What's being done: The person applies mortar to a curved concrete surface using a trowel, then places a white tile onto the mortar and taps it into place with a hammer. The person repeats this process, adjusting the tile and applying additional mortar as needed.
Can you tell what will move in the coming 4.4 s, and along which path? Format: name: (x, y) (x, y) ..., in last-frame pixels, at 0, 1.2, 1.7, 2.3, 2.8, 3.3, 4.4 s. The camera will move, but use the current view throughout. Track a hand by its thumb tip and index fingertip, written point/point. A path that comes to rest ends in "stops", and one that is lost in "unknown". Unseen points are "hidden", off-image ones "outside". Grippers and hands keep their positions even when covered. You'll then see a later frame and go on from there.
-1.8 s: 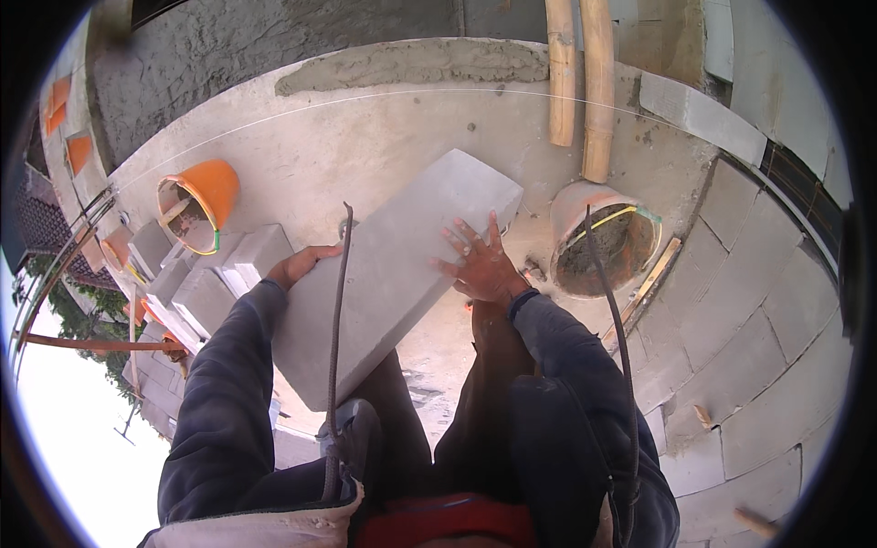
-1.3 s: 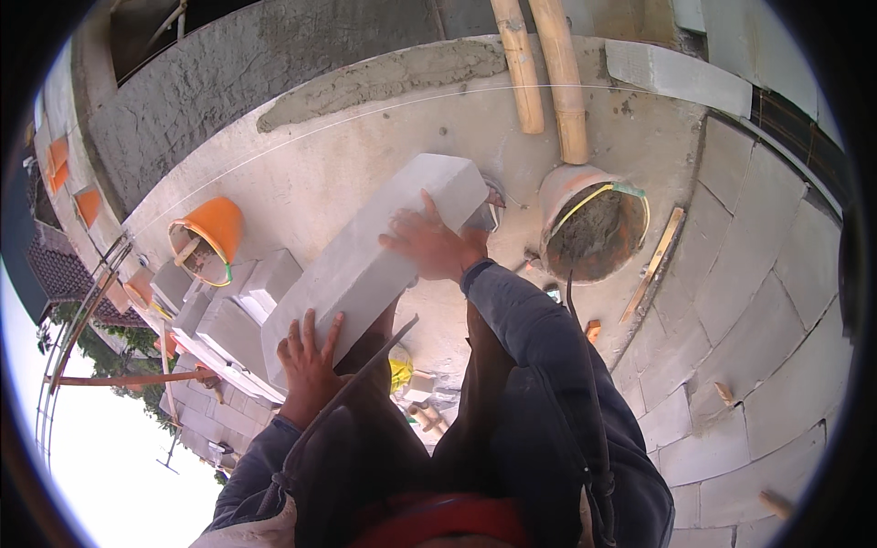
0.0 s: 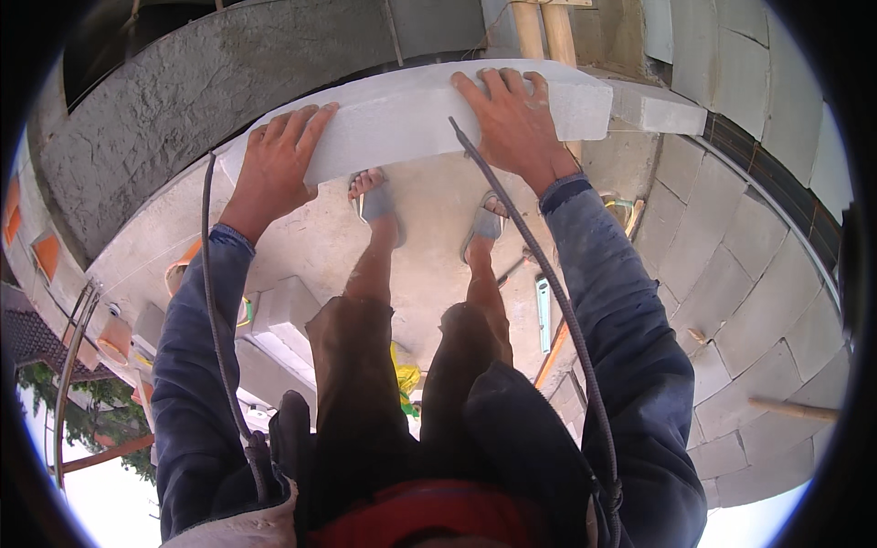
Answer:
long white concrete block: (411, 121) (414, 123) (427, 126) (452, 110) (442, 109) (435, 116) (424, 122)
hammer with gray and orange handle: (513, 269) (513, 269) (513, 269) (515, 264) (507, 250) (549, 204) (584, 168)
left hand: (303, 184)/(330, 105) (328, 178)/(353, 116) (361, 175)/(370, 116) (390, 142)/(412, 106) (388, 136)/(420, 105) (395, 137)/(423, 109) (404, 130)/(417, 108)
right hand: (487, 125)/(458, 79) (469, 132)/(444, 96) (446, 176)/(456, 142) (500, 267)/(511, 272) (495, 258)/(498, 255) (540, 217)/(551, 201) (569, 186)/(591, 163)

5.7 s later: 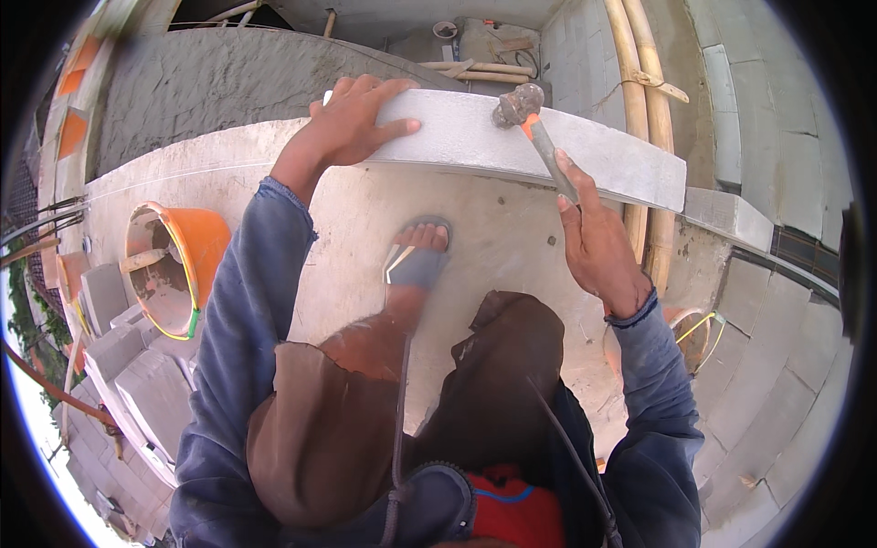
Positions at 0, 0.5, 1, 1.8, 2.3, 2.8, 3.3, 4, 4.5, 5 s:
long white concrete block: (504, 140) (483, 94) (502, 104) (608, 120) (619, 135) (631, 147) (666, 152) hidden hidden (752, 160)
hammer with gray and orange handle: (558, 167) (581, 172) (643, 184) (671, 188) (695, 219) (714, 221) (726, 259) (766, 274) (755, 255) (756, 262)
left hand: (416, 126)/(405, 88) (416, 133)/(409, 94) (413, 134)/(409, 94) (530, 135)/(519, 103) (528, 136)/(515, 104) (524, 136)/(519, 102) (556, 115)/(556, 91) (733, 222)/(739, 219) stops
right hand: (565, 205)/(566, 162) (590, 220)/(594, 174) (632, 223)/(645, 188) (651, 229)/(663, 189) (680, 245)/(688, 218) (677, 246)/(697, 217) (695, 265)/(702, 254) (767, 273)/(771, 273) (752, 255)/(751, 254) (755, 262)/(756, 259)

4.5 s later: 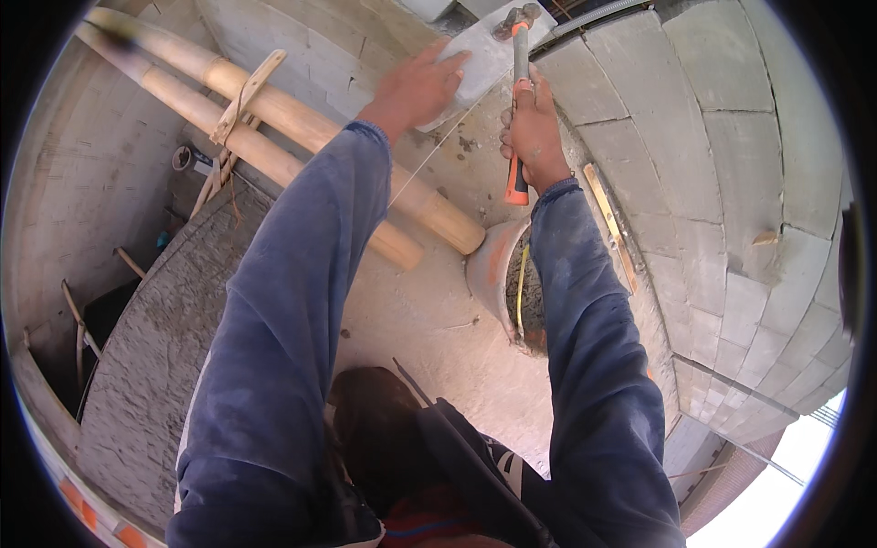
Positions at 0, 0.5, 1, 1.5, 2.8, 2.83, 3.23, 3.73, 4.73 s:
long white concrete block: hidden (196, 405) (196, 405) (196, 405) (212, 458) (211, 460) (212, 460) (195, 474) (188, 521)
hammer with gray and orange handle: (521, 93) (529, 105) (531, 211) (516, 88) (439, 347) (436, 340) (399, 307) (380, 319) (294, 379)
left hand: (458, 73)/(467, 53) (466, 72)/(475, 53) (460, 68)/(435, 44) (461, 73)/(435, 54) (261, 351)/(220, 305) (261, 351)/(220, 305) (263, 353)/(224, 305) (242, 378)/(203, 331) (218, 442)/(191, 401)
right hand: (523, 85)/(527, 75) (533, 97)/(535, 78) (535, 219)/(541, 190) (518, 77)/(513, 77) (430, 393)/(425, 358) (421, 385)/(421, 352) (404, 348)/(412, 325) (397, 361)/(400, 338) (324, 403)/(326, 384)

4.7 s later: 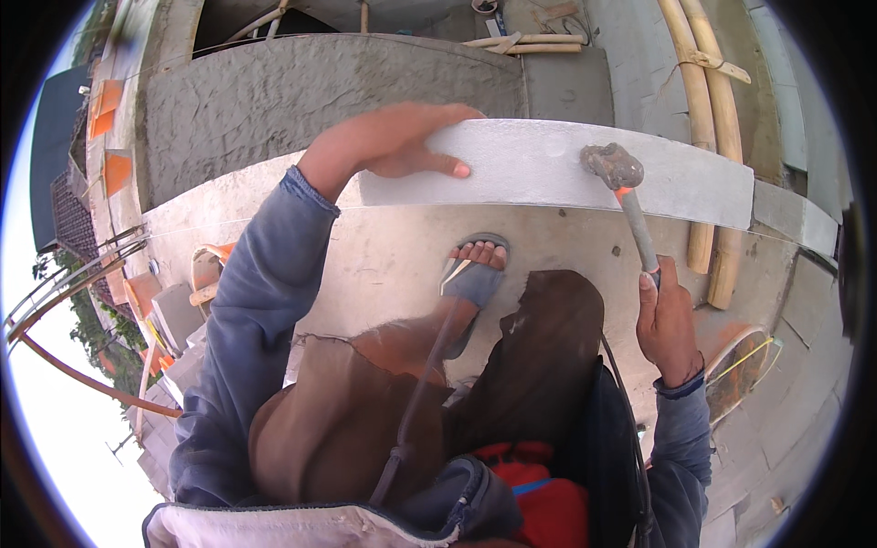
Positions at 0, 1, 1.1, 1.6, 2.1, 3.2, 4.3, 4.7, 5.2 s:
long white concrete block: (555, 164) (560, 163) (561, 162) (546, 150) (547, 159) (548, 169) (591, 170) (598, 163) (583, 168)
hammer with gray and orange handle: (640, 236) (553, 201) (534, 188) (526, 201) (554, 209) (518, 196) (741, 274) (715, 239) (731, 354)
left hand: (468, 176)/(478, 120) (392, 155)/(390, 99) (394, 150)/(388, 94) (379, 134)/(354, 81) (388, 148)/(364, 87) (399, 152)/(380, 97) (575, 118)/(573, 83) (571, 116)/(568, 83) (551, 114)/(544, 74)
right hand: (652, 279)/(653, 269) (568, 251)/(577, 230) (555, 234)/(567, 219) (538, 243)/(554, 229) (532, 255)/(545, 232) (544, 253)/(559, 243) (709, 310)/(698, 294) (684, 293)/(675, 284) (705, 397)/(691, 343)

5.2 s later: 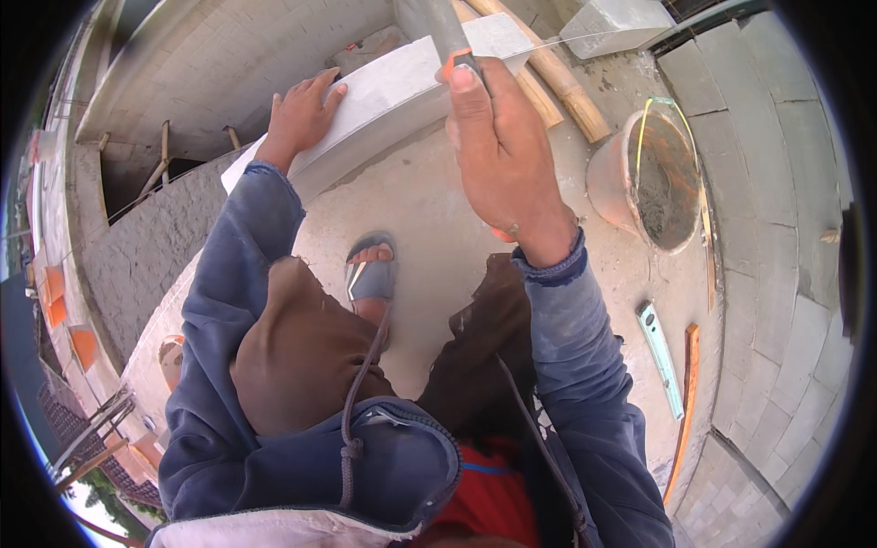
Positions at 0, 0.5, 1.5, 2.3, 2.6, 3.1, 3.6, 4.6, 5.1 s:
long white concrete block: (377, 107) (368, 115) (369, 115) (366, 113) (355, 120) (363, 116) (365, 115) (350, 123) (327, 124)
hammer with gray and orange handle: (452, 44) (331, 140) (295, 156) (292, 164) (276, 144) (298, 146) (286, 144) (342, 139) (341, 98)
left hand: (335, 91)/(324, 74) (246, 165)/(241, 154) (248, 165)/(237, 158) (247, 167)/(239, 160) (244, 172)/(234, 167) (245, 170)/(234, 164) (247, 167)/(238, 163) (255, 160)/(246, 153) (255, 172)/(251, 163)
right hand: (457, 73)/(450, 85) (360, 164)/(374, 158) (322, 167)/(341, 157) (316, 176)/(333, 168) (305, 178)/(328, 169) (325, 179)/(346, 173) (310, 181)/(328, 168) (368, 162)/(397, 159) (339, 147)/(355, 145)

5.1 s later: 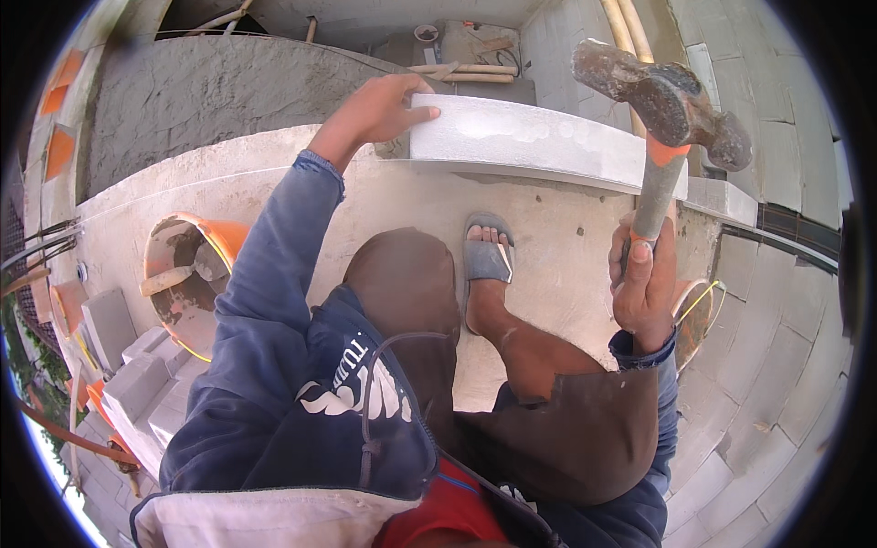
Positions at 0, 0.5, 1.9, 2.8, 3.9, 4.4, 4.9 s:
long white concrete block: (548, 141) (534, 137) (536, 139) (537, 128) (522, 132) stops
hammer with gray and orange handle: (655, 199) (644, 148) (584, 165) (592, 154) (590, 141) (562, 157) (561, 157)
left hand: (436, 112)/(425, 95) (441, 114)/(427, 92) (435, 111)/(423, 93) (399, 211)/(378, 178) (440, 170)/(433, 109) (440, 172)/(428, 106) (450, 170)/(430, 101)
right hand: (636, 235)/(620, 223) (624, 188)/(609, 184) (569, 205)/(567, 204) (586, 188)/(574, 170) (557, 178)/(556, 160) (537, 187)/(545, 169) (545, 183)/(551, 171)

